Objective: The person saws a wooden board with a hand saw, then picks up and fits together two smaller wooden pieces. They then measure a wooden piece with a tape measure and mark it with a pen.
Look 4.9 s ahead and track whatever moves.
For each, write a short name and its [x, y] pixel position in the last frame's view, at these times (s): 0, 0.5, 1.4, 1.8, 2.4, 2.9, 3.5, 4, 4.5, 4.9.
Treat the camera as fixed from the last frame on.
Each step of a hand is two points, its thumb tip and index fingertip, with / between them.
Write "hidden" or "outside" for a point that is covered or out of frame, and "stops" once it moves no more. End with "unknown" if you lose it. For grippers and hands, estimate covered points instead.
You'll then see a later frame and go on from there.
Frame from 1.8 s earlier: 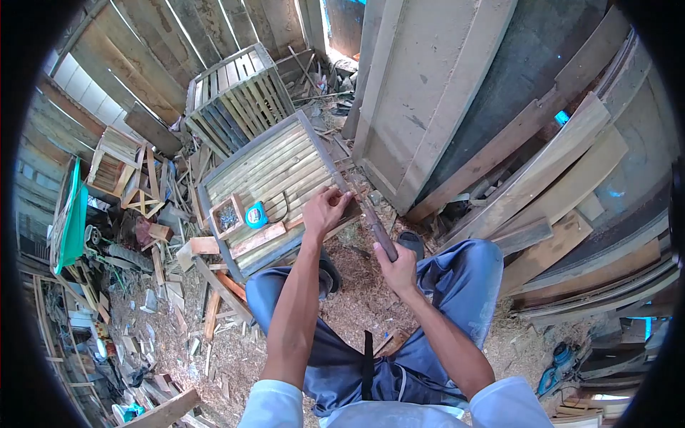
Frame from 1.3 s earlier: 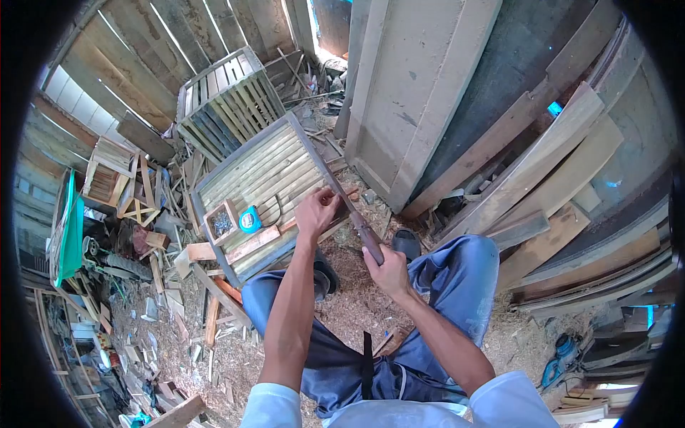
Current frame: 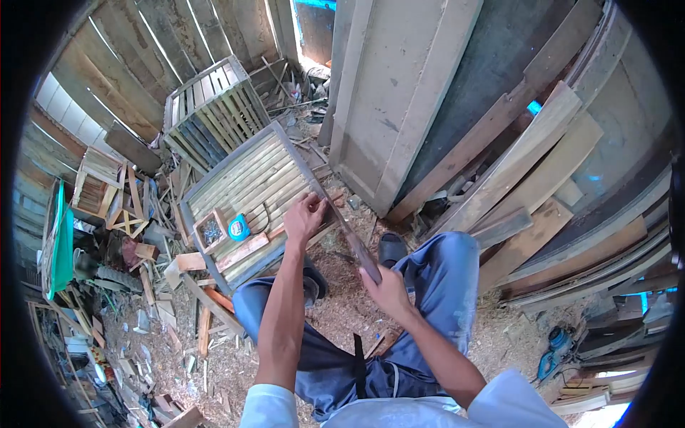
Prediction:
hand saw with dark wooden handle: [344, 225] [349, 232] [336, 213] [333, 210] [352, 240] [347, 227] [337, 215] [356, 246] [359, 213] [365, 184]
right hand: [362, 271]/[368, 271] [364, 276]/[367, 273] [351, 258]/[357, 253] [346, 252]/[354, 253] [366, 279]/[372, 281] [357, 259]/[365, 264] [349, 252]/[358, 257] [363, 277]/[368, 279] [382, 253]/[390, 263] [377, 213]/[388, 226]

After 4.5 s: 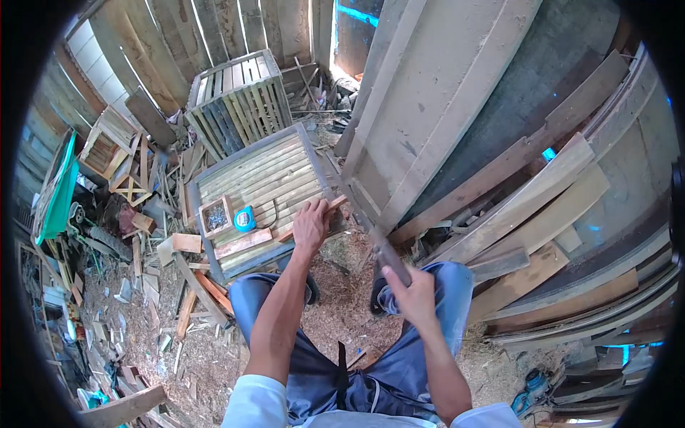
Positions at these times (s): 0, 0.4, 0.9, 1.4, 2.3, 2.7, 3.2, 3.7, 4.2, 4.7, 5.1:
hand saw with dark wooden handle: [370, 227] [380, 200] [374, 199] [379, 202] [358, 213] [357, 219] [360, 231] [344, 212] [352, 225] [357, 237] [357, 237]
left hand: [330, 214]/[325, 206] [335, 220]/[328, 211] [342, 225]/[331, 210] [344, 214]/[339, 206] [336, 203]/[330, 200] stops
right hand: [386, 269]/[391, 279] [387, 230]/[395, 244] [384, 235]/[393, 248] [390, 239]/[397, 253] [377, 246]/[380, 265] [375, 252]/[378, 270] [372, 257]/[375, 273] [358, 240]/[363, 255] [365, 257]/[366, 264] [369, 269]/[369, 275] [366, 271]/[367, 276]

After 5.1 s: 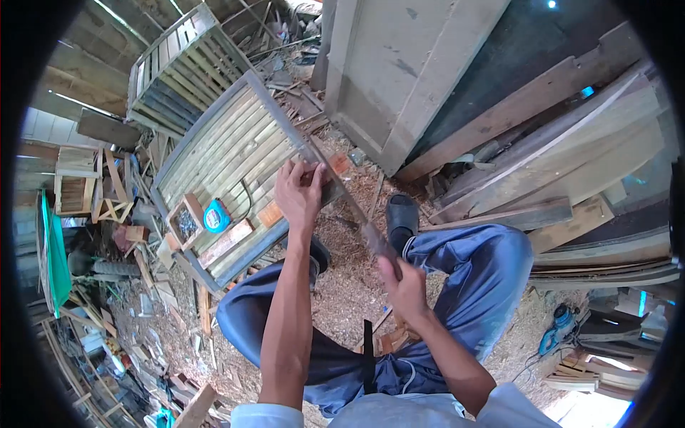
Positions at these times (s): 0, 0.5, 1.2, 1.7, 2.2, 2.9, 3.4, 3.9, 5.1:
hand saw with dark wooden handle: [356, 210] [336, 182] [369, 220] [339, 183] [326, 169] [347, 195] [330, 174] [326, 171] [332, 176]
right hand: [376, 256]/[380, 257] [361, 229]/[367, 224] [388, 263]/[390, 262] [360, 225]/[365, 227] [351, 215]/[359, 219] [373, 243]/[376, 239] [354, 225]/[362, 231] [349, 216]/[355, 211] [346, 219]/[357, 222]

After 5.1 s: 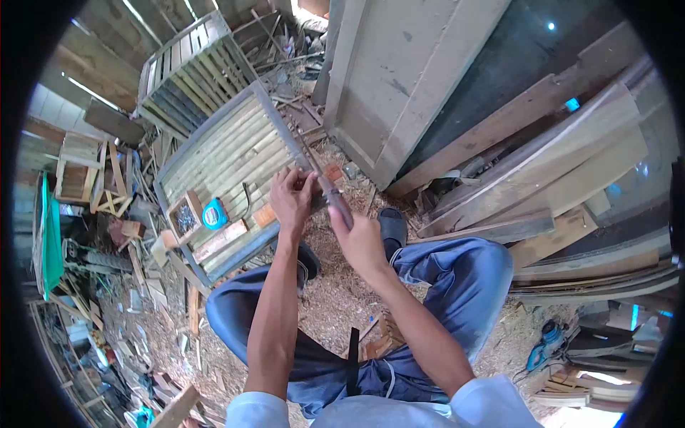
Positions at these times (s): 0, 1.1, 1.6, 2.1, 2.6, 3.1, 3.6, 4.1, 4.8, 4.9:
hand saw with dark wooden handle: [324, 182] [325, 183] [322, 180] [334, 222] [312, 167] [314, 184] [311, 188] [321, 176] [314, 169] [317, 176]
left hand: [316, 176]/[304, 180] [312, 174]/[305, 178] [282, 148]/[271, 137] stops
right hand: [334, 221]/[344, 226] [328, 220]/[340, 224] [327, 220]/[340, 227] [344, 282]/[357, 287] [324, 211]/[333, 218] [335, 237]/[346, 241] [330, 245]/[340, 249] [331, 223]/[339, 229] [324, 214]/[335, 220] [327, 213]/[337, 220]

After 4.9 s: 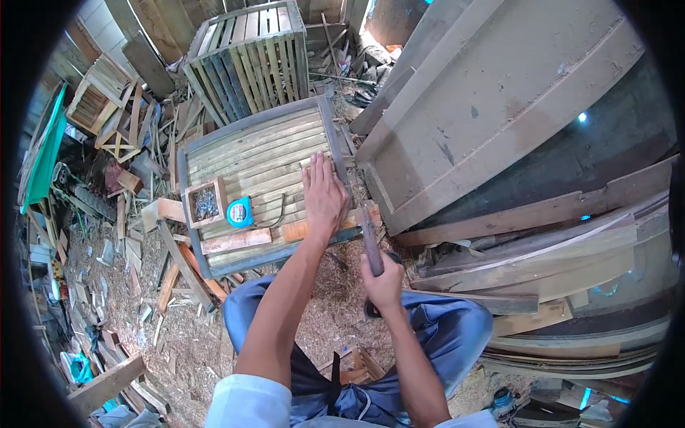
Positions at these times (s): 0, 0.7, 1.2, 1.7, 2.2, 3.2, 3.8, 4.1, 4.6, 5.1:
hand saw with dark wooden handle: [364, 217] [363, 208] [366, 213] [377, 238] [369, 224] [381, 239] [369, 232] [389, 250] [369, 229] [379, 231]
right hand: [364, 254]/[369, 262] [364, 249]/[369, 257] [369, 256]/[374, 266] [380, 284]/[388, 293] [373, 268]/[374, 272] [388, 287]/[391, 295] [367, 275]/[370, 276] [399, 301]/[406, 310] [369, 274]/[373, 273] [395, 266]/[411, 233]

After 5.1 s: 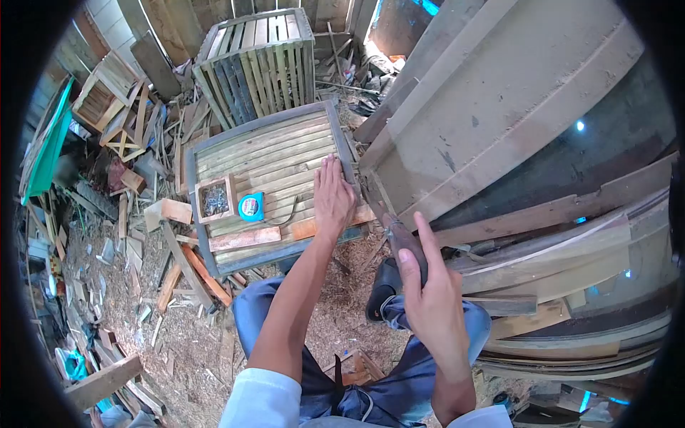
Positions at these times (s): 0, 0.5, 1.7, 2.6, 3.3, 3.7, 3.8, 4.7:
hand saw with dark wooden handle: [391, 220] [376, 200] [376, 206] [379, 203] [388, 221] [381, 209] [384, 213] [379, 232]
right hand: [407, 251]/[419, 223] [386, 233]/[394, 214] [380, 240]/[388, 222] [387, 221]/[391, 212] [408, 261]/[409, 240] [388, 235]/[392, 227] [396, 237]/[399, 226] [383, 277]/[394, 258]

